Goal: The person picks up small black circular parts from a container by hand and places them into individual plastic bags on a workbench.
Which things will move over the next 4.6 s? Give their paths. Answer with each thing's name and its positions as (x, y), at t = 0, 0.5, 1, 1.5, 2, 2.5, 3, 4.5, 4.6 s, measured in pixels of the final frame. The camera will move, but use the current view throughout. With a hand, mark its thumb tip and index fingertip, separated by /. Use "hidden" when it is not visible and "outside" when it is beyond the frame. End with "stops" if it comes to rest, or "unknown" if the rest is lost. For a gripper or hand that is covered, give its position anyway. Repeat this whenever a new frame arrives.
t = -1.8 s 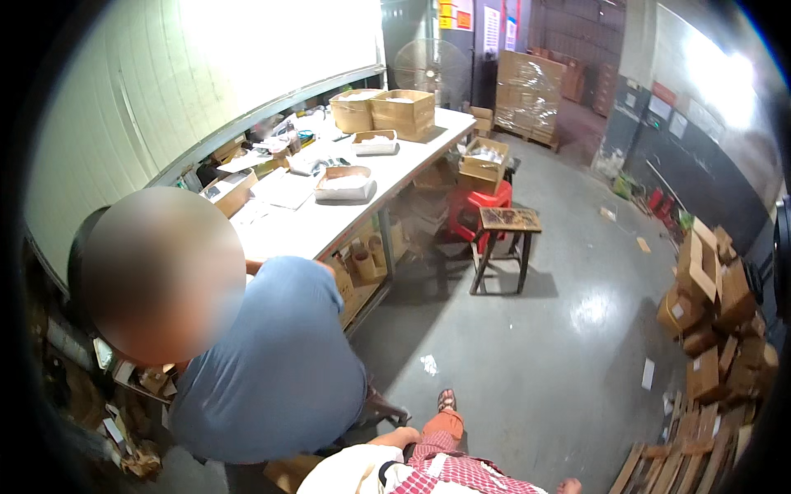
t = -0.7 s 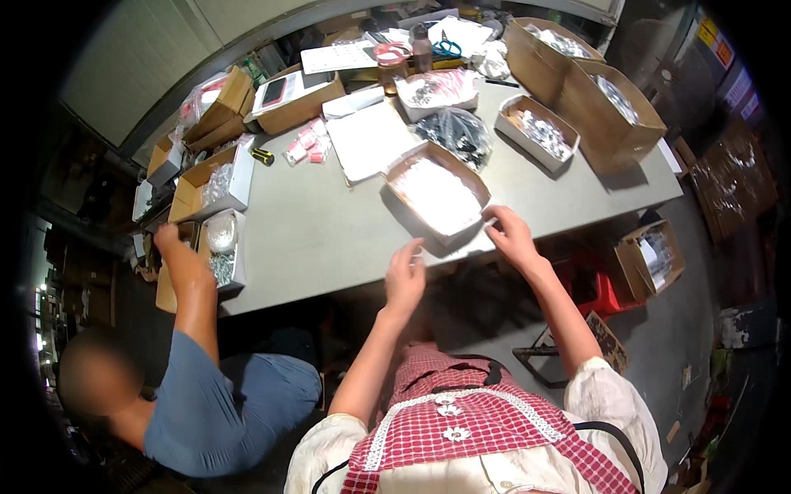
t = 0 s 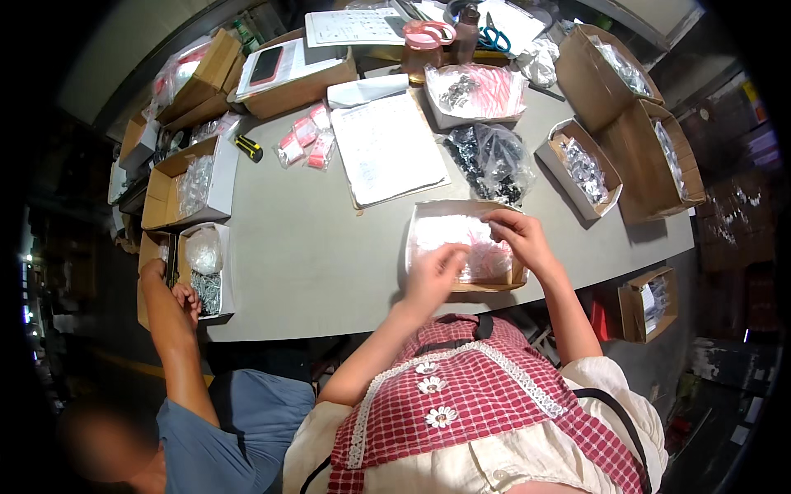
small clear zip bag: (487, 257) (471, 259) (424, 268) (447, 253) (441, 244) (442, 250) (437, 265) (463, 255) (464, 255)
left hand: (467, 260)/(471, 252) (470, 259)/(467, 246) (429, 273)/(430, 271) (442, 267)/(447, 265) (445, 258)/(440, 261) (443, 256)/(442, 255) (437, 267)/(429, 271) (463, 264)/(462, 244) (464, 263)/(463, 243)
right hand: (493, 230)/(485, 222) (483, 252)/(479, 240) (503, 189)/(501, 179) (514, 187)/(511, 172) (514, 186)/(511, 179) (527, 192)/(519, 185) (523, 212)/(510, 196) (519, 220)/(521, 217) (519, 220)/(521, 217)

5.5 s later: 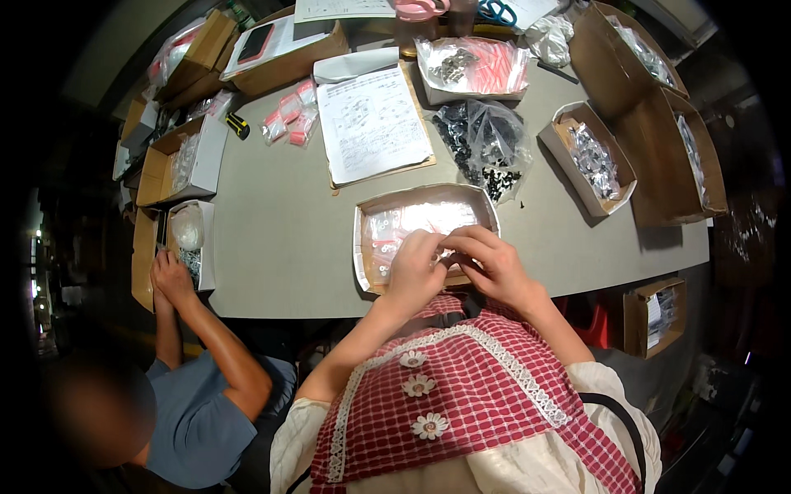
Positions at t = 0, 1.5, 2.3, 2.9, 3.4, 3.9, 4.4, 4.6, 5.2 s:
small clear zip bag: (445, 256) (436, 253) (437, 254) (444, 232) (439, 227) (434, 233) stops
left hand: (439, 260)/(444, 244) (444, 258)/(441, 246) (440, 261)/(439, 245) (441, 234)/(436, 221) (428, 236)/(418, 229) (433, 243)/(431, 231) (432, 243)/(429, 232) (432, 239)/(429, 228) (423, 248)/(421, 228)
right hand: (460, 261)/(447, 242) (522, 190)/(514, 188) (469, 249)/(449, 239) (447, 252)/(431, 234) (452, 214)/(447, 207) (437, 235)/(427, 223) (430, 234)/(423, 219) (441, 237)/(430, 226) (438, 241)/(437, 237)

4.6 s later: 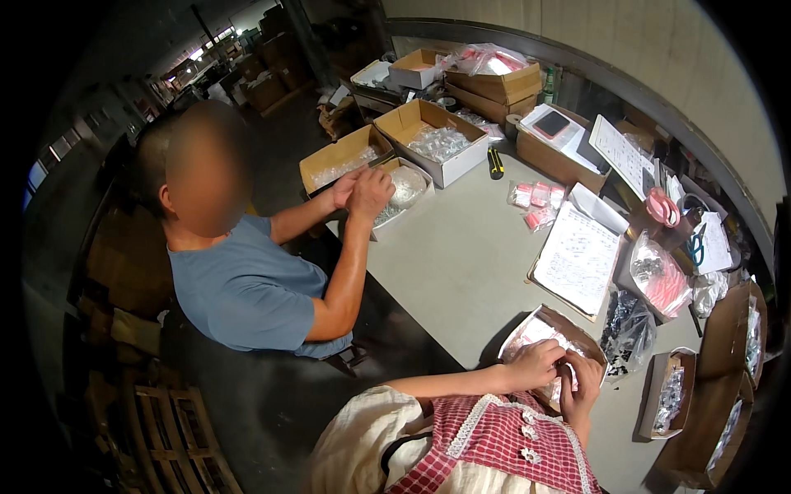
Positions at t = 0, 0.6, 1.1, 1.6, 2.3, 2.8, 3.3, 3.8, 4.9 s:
small clear zip bag: (562, 367) (559, 365) (593, 343) (596, 348) (556, 352) (547, 366) (539, 361) (549, 364) (699, 419)
small black circular parts: hidden hidden hidden hidden (552, 358) (546, 360) (540, 363) (549, 364) (699, 422)
left hand: (555, 366)/(560, 358) (545, 366)/(557, 354) (539, 346)/(541, 342) (550, 306)/(551, 292) (556, 341)/(553, 338) (550, 356)/(547, 353) (538, 340)/(539, 345) (545, 357)/(549, 344) (527, 391)/(527, 365)
right hand: (566, 369)/(569, 357) (562, 370)/(565, 367) (609, 347)/(611, 345) (612, 349)/(612, 348) (566, 352)/(573, 339) (551, 364)/(555, 365) (550, 362)/(549, 358) (556, 368)/(554, 368) (690, 418)/(690, 414)

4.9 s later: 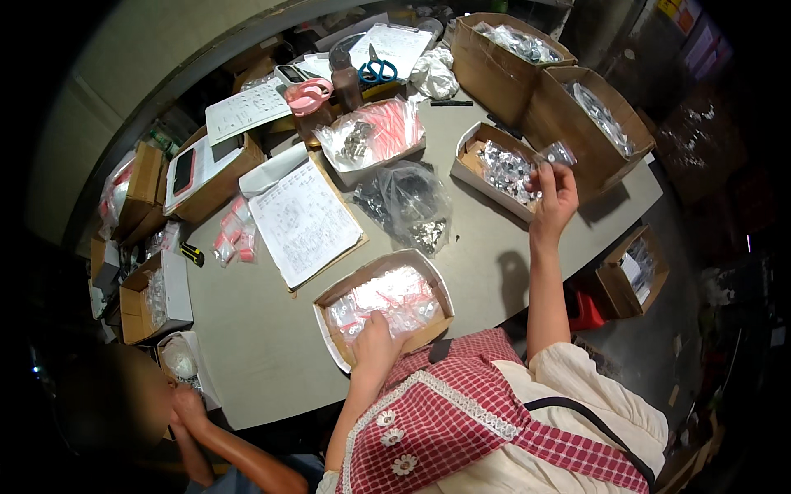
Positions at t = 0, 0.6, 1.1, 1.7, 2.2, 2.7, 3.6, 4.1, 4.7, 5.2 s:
small clear zip bag: hidden (401, 318) (394, 317) (407, 310) (402, 314) (425, 322) (422, 305) (430, 307) (410, 312) (410, 321)
left hand: (409, 335)/(382, 324) (387, 319)/(390, 312) (384, 318)/(385, 316) (396, 310)/(392, 301) (387, 309)/(379, 299) (419, 314)/(425, 321) (425, 318)/(411, 294) (426, 316)/(420, 303) (397, 309)/(392, 296) (421, 327)/(401, 334)
right hand: (547, 167)/(542, 164) (413, 311)/(399, 292) (399, 306)/(394, 286) (407, 308)/(405, 305) (411, 308)/(424, 308) (426, 326)/(437, 324) (422, 298)/(426, 284) (425, 319)/(428, 308) (425, 312)/(425, 303) (451, 257)/(446, 246)

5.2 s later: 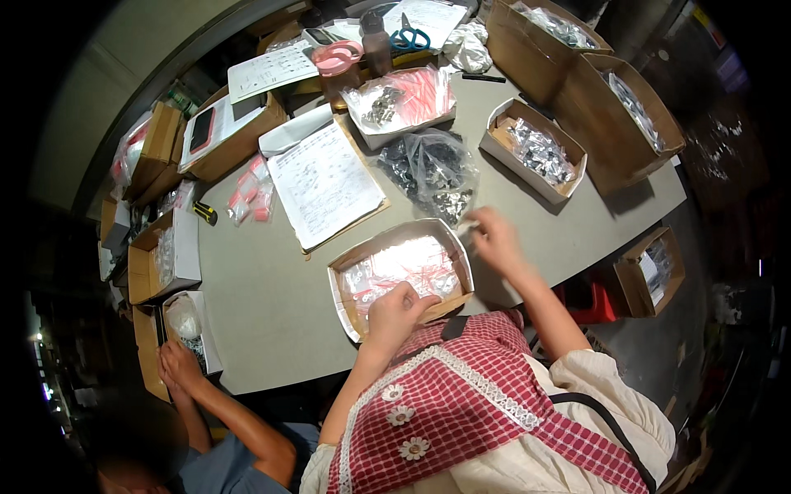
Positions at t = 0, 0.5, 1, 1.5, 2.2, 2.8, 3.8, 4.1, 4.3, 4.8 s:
small clear zip bag: (424, 294) (419, 288) (417, 288) (419, 287) (418, 290) (425, 292) (415, 303) (427, 287) (416, 285) (407, 287)
small black circular parts: hidden hidden hidden hidden (451, 201) (462, 258) (417, 303) (427, 291) (415, 284) (408, 288)
left hand: (435, 301)/(414, 306) (428, 290)/(411, 300) (426, 290)/(412, 300) (427, 292)/(415, 298) (428, 293)/(413, 298) (439, 297)/(423, 295) (445, 312)/(428, 282) (424, 288)/(425, 276) (406, 291)/(417, 281) (395, 293)/(401, 282)
right hand: (471, 231)/(467, 219) (466, 209)/(464, 198) (473, 211)/(466, 203) (473, 215)/(466, 209) (466, 215)/(458, 211) (466, 258)/(461, 249) (436, 302)/(417, 295) (426, 280)/(422, 272) (426, 270)/(425, 265) (432, 284)/(426, 280)

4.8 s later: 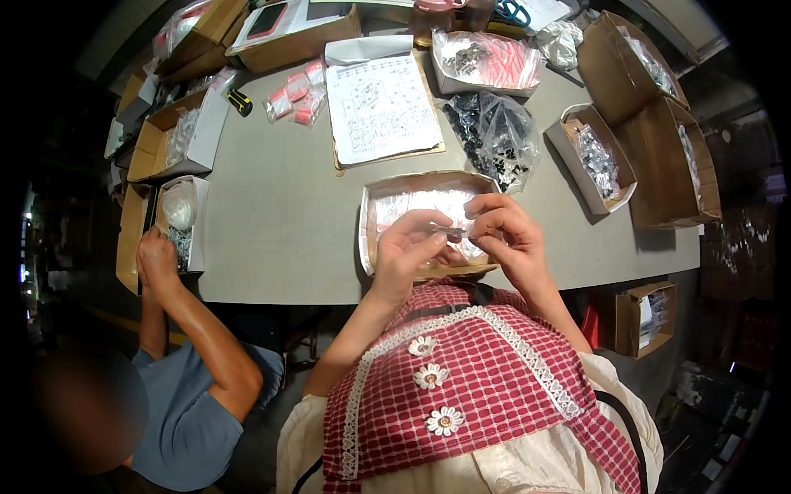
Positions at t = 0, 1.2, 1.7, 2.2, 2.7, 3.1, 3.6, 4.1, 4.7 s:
small clear zip bag: (454, 233) (461, 224) (460, 249) (467, 252) (489, 229) hidden hidden hidden hidden
left hand: (440, 235)/(448, 226) (451, 228)/(447, 224) (456, 246)/(448, 243) (455, 253)/(449, 252) (440, 256)/(434, 257) (440, 239)/(425, 222) (446, 231)/(444, 227) (432, 229)/(429, 215) (452, 220)/(455, 208)
right hand: (479, 240)/(476, 233) (464, 230)/(468, 211) (465, 250)/(469, 246) (477, 258)/(482, 257) (499, 233)/(498, 236) (553, 190)/(549, 184) (463, 220)/(456, 205) (466, 235)/(462, 226) (459, 223)/(458, 199)

